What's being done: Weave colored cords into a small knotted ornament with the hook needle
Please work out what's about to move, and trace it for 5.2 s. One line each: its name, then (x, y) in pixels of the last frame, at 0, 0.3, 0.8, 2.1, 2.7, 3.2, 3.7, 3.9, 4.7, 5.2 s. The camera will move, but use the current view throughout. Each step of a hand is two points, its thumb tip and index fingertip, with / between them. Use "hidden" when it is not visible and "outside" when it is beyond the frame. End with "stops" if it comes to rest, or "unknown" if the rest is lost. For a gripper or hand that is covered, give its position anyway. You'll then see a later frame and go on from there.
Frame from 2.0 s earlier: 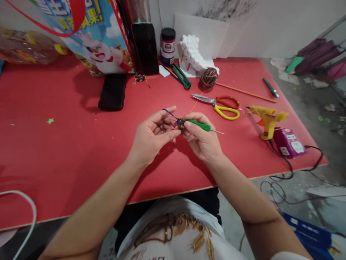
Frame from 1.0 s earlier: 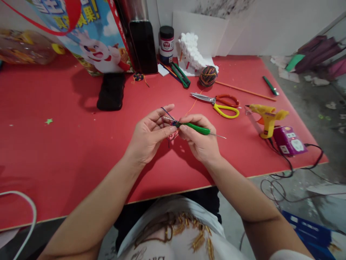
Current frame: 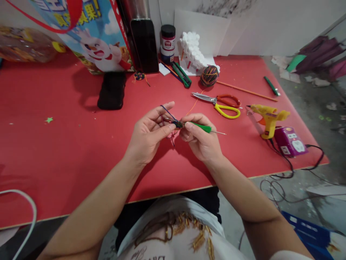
green-handled hook needle: (199, 126) (199, 127) (201, 128) (203, 128) (202, 128) (200, 130) (204, 131) stops
left hand: (178, 126)/(174, 104) (179, 128)/(174, 104) (178, 125)/(171, 103) (179, 126)/(170, 102) (180, 128)/(162, 91) (186, 129)/(158, 84) (184, 127)/(173, 97) (170, 114)/(171, 124) (176, 121)/(183, 128) (181, 125)/(177, 118)
right hand: (185, 123)/(186, 120) (185, 123)/(185, 121) (188, 122)/(188, 122) (192, 119)/(187, 119) (188, 122)/(185, 118) (181, 127)/(182, 121) (186, 125)/(185, 121) (187, 123)/(187, 121) (184, 125)/(184, 122) (187, 122)/(187, 120)

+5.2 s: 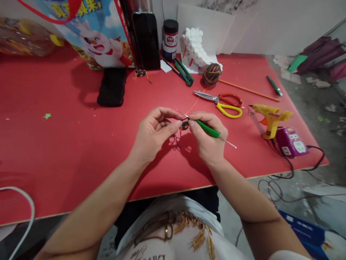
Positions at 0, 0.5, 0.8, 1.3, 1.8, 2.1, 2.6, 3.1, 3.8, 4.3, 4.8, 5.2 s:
green-handled hook needle: (208, 130) (208, 130) (205, 130) (206, 133) (202, 131) (206, 129) (210, 135) (209, 137) (207, 146) (202, 152) (202, 150) (191, 154)
small multicolored knotted cord ornament: (184, 126) (183, 127) (180, 125) (177, 125) (178, 126) (176, 132) (175, 136) (174, 136) (173, 136) (173, 135) (177, 128) (178, 124)
left hand: (183, 123)/(180, 116) (191, 132)/(189, 117) (190, 130)/(185, 112) (186, 129)/(180, 106) (188, 132)/(181, 111) (183, 139)/(184, 120) (180, 141)/(183, 126) (180, 141)/(182, 126) (174, 139)/(182, 126) (175, 138)/(181, 126) (183, 128)/(181, 111) (183, 124)/(178, 107)
right hand: (189, 121)/(190, 118) (189, 122)/(189, 118) (188, 124)/(188, 119) (191, 123)/(187, 120) (189, 125)/(186, 118) (196, 119)/(190, 128) (196, 124)/(191, 135) (194, 128)/(188, 137) (188, 136)/(182, 144) (183, 139)/(180, 146) (184, 138)/(180, 136) (176, 142)/(176, 135)

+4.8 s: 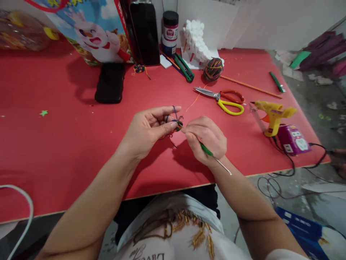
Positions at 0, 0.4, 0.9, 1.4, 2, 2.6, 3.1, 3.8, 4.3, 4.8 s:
green-handled hook needle: (203, 147) (192, 151) (206, 147) (218, 126) (210, 127) (208, 132) (207, 125) stops
small multicolored knotted cord ornament: (178, 125) (179, 121) (175, 125) (182, 136) (179, 125) (179, 128) (178, 119) (180, 122) (180, 121) (179, 124)
left hand: (184, 125)/(181, 108) (184, 121)/(178, 103) (174, 125)/(183, 103) (183, 135)/(192, 115) (185, 130)/(182, 108) (185, 128)/(180, 111) (184, 126)/(180, 103) (188, 130)/(179, 104) (187, 128)/(179, 102) (182, 125)/(178, 100)
right hand: (185, 135)/(181, 133) (176, 140)/(176, 132) (189, 135)/(184, 135) (210, 110)/(200, 128) (200, 114)/(195, 120) (198, 123)/(193, 128) (202, 111)/(193, 118) (207, 108)/(192, 120) (199, 117)/(190, 118) (193, 120)/(190, 119)

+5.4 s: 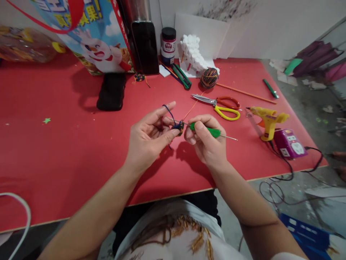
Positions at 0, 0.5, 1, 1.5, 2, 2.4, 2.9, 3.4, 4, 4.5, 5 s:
green-handled hook needle: (205, 130) (205, 131) (204, 134) (204, 136) (207, 133) (207, 131) (206, 133) (199, 143) (200, 149) (197, 146) (194, 147)
small multicolored knotted cord ornament: (178, 127) (178, 127) (177, 128) (175, 128) (176, 129) (177, 128) (179, 128) (180, 132) (180, 136) stops
left hand: (182, 131)/(175, 104) (182, 132)/(170, 100) (183, 131)/(171, 102) (179, 129)/(169, 100) (177, 126)/(171, 103) (178, 128)/(170, 103) (183, 130)/(170, 98) (189, 135)/(173, 98) (187, 134)/(173, 97) (186, 137)/(174, 100) (189, 138)/(173, 99)
right hand: (196, 123)/(192, 123) (193, 124)/(190, 122) (190, 128)/(187, 123) (185, 134)/(186, 125) (188, 131)/(187, 126) (190, 127)/(190, 122) (188, 130)/(189, 126) (182, 135)/(180, 131) (188, 141)/(180, 135) (182, 140)/(181, 135) (181, 141)/(178, 135)

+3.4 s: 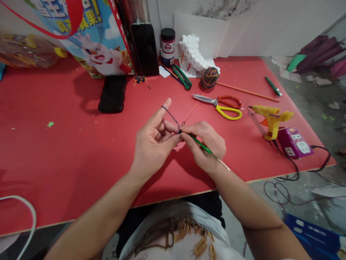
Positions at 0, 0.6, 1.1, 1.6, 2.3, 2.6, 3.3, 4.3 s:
green-handled hook needle: (200, 144) (201, 150) (198, 147) (195, 148) (197, 148) (204, 144) (220, 143) (212, 134)
small multicolored knotted cord ornament: (180, 133) (181, 137) (181, 135) (180, 136) (180, 138) (178, 139) (175, 144) (176, 146)
left hand: (189, 136)/(173, 99) (187, 135)/(172, 98) (187, 138)/(173, 101) (189, 139)/(172, 100) (186, 141)/(175, 102) (184, 145)/(175, 101) (179, 149)/(182, 108) (183, 148)/(187, 110)
right hand: (183, 137)/(180, 132) (188, 142)/(180, 136) (182, 142)/(181, 136) (181, 143)/(178, 136) (183, 146)/(177, 131) (189, 142)/(181, 134) (201, 146)/(194, 138) (206, 130)/(195, 133)

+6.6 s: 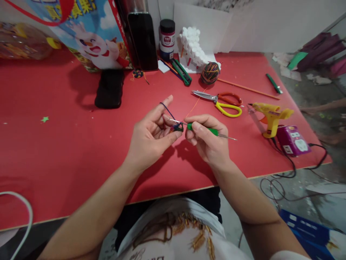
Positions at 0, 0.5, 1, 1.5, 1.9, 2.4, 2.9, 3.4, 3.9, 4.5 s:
green-handled hook needle: (203, 129) (197, 140) (211, 134) (215, 136) (213, 137) (195, 148) (187, 150) (197, 145) (212, 136) (206, 132)
small multicolored knotted cord ornament: (178, 128) (179, 129) (179, 142) (177, 141) (176, 135) (172, 129) (173, 126) (168, 126) (173, 141) (181, 131)
left hand: (185, 131)/(175, 96) (185, 131)/(175, 99) (184, 148)/(188, 111) (182, 146)/(187, 110) (181, 139)/(178, 105) (180, 131)/(173, 107) (178, 129)/(173, 96) (171, 127)/(172, 97) (177, 141)/(186, 118) (185, 133)/(180, 106)
right hand: (192, 123)/(187, 120) (185, 135)/(183, 124) (202, 129)/(195, 134) (201, 131)/(196, 133) (198, 130)/(192, 132) (179, 143)/(172, 136) (174, 140)/(171, 134) (182, 140)/(176, 135) (197, 135)/(192, 133) (200, 126)/(192, 126)

